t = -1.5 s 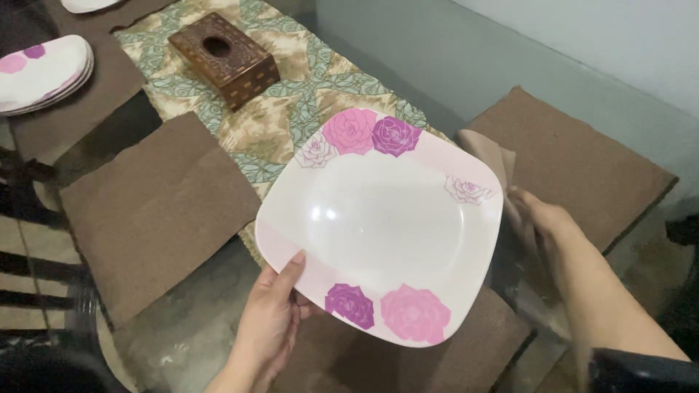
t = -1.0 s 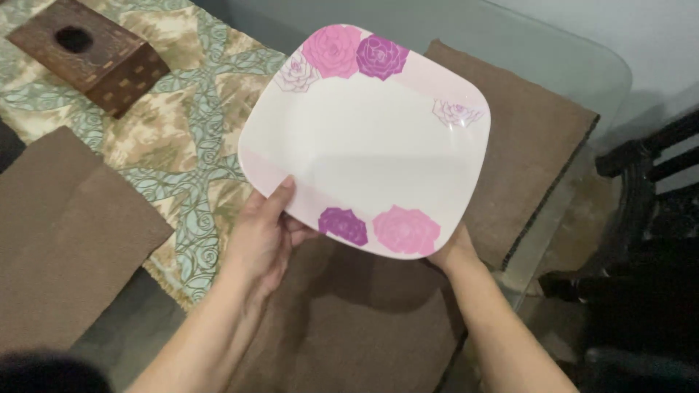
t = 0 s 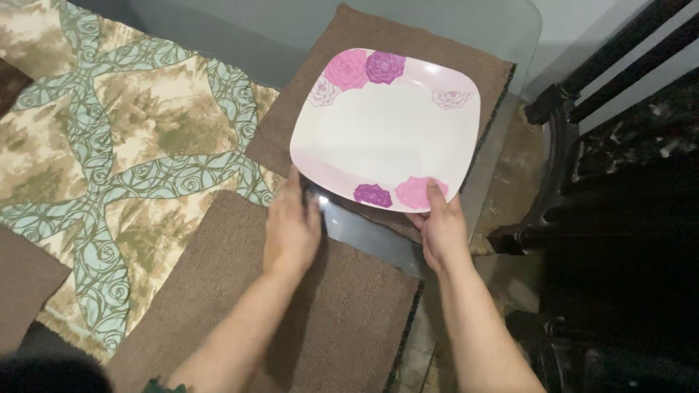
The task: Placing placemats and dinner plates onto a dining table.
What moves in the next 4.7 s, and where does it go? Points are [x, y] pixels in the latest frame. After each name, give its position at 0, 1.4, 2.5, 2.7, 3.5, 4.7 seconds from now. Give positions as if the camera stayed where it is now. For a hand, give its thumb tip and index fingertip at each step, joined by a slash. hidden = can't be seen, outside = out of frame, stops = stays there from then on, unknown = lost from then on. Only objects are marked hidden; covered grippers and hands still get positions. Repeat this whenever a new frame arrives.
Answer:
white square plate with pink roses: [384, 129] [371, 112] [352, 151] stops
left hand: [320, 193]/[297, 169] [346, 230]/[321, 187] outside outside outside outside
right hand: [435, 184]/[426, 177] [422, 175]/[410, 181] outside outside outside outside

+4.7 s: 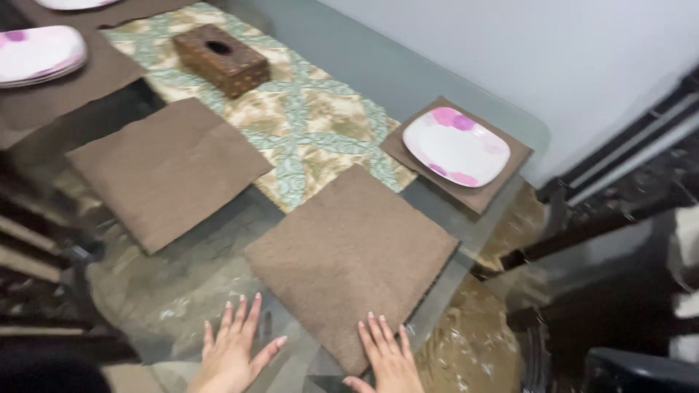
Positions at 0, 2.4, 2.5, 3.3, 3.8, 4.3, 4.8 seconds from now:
white square plate with pink roses: [37, 51] [37, 51] [37, 51] [37, 51] [37, 51] [37, 51] [52, 58]
left hand: [277, 345]/[250, 299] outside outside outside outside outside outside

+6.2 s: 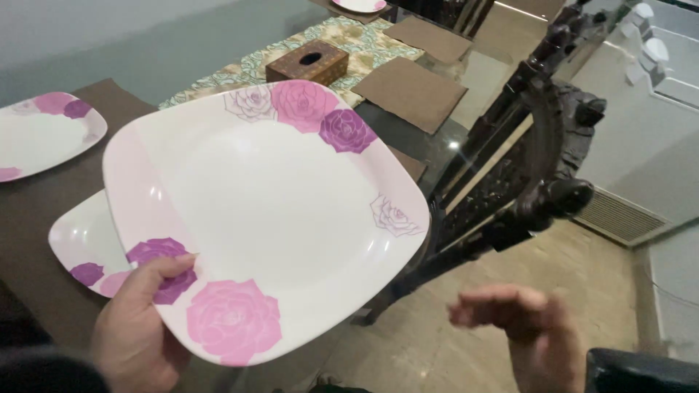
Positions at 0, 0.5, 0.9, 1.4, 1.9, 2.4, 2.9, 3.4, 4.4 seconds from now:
white square plate with pink roses: [265, 218] [341, 267] [418, 268] [698, 242] outside outside outside [686, 97] [563, 39]
left hand: [175, 259]/[207, 255] [241, 310]/[262, 309] outside/[339, 359] outside outside outside outside [684, 57]/[667, 69] [553, 31]/[544, 36]

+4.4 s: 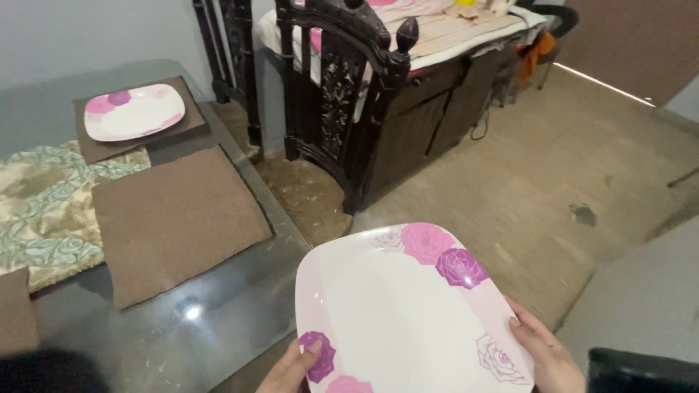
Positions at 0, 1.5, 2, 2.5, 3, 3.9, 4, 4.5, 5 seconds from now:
white square plate with pink roses: [410, 322] [182, 191] [178, 190] [175, 192] [175, 192] [171, 188] [172, 188] [158, 185] [158, 185]
left hand: [313, 344]/[322, 327] [212, 235]/[208, 238] [208, 232]/[205, 234] [198, 234]/[197, 237] [196, 233]/[197, 239] [194, 233]/[198, 237] [194, 232]/[198, 237] [169, 244]/[131, 247] [180, 252]/[143, 258]
right hand: [514, 324]/[501, 307] [225, 166]/[220, 166] [215, 166]/[209, 166] [219, 173]/[216, 171] [222, 173]/[219, 172] [214, 164]/[221, 169] [215, 164]/[222, 169] [229, 170]/[219, 157] [231, 177]/[217, 157]

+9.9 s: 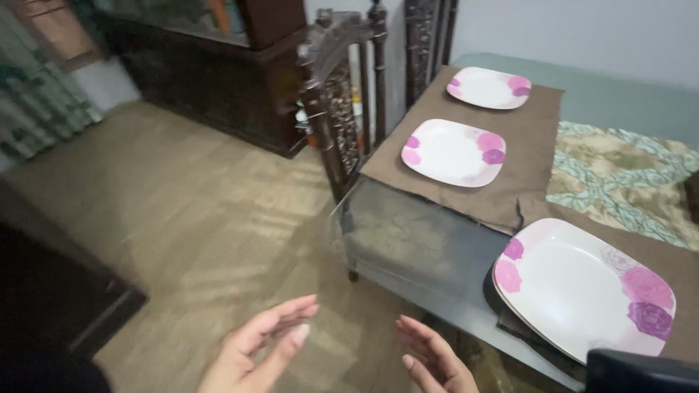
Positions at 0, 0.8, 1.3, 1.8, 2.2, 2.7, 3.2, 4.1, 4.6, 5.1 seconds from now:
small stack of rose-patterned plates: [584, 293] [584, 293] [553, 284] [541, 315] [532, 294] [537, 273] [505, 181] outside outside hidden
left hand: [296, 337]/[303, 305] [407, 220]/[420, 216] [408, 200]/[421, 202] [405, 203]/[417, 205] [408, 211]/[419, 213] [419, 209]/[430, 212] [464, 65]/[483, 105] outside outside outside
right hand: [404, 360]/[402, 324] [457, 295]/[469, 294] [511, 304]/[504, 307] [517, 345]/[514, 346] [508, 320]/[496, 334] [516, 296]/[518, 296] [532, 222]/[536, 240] unknown

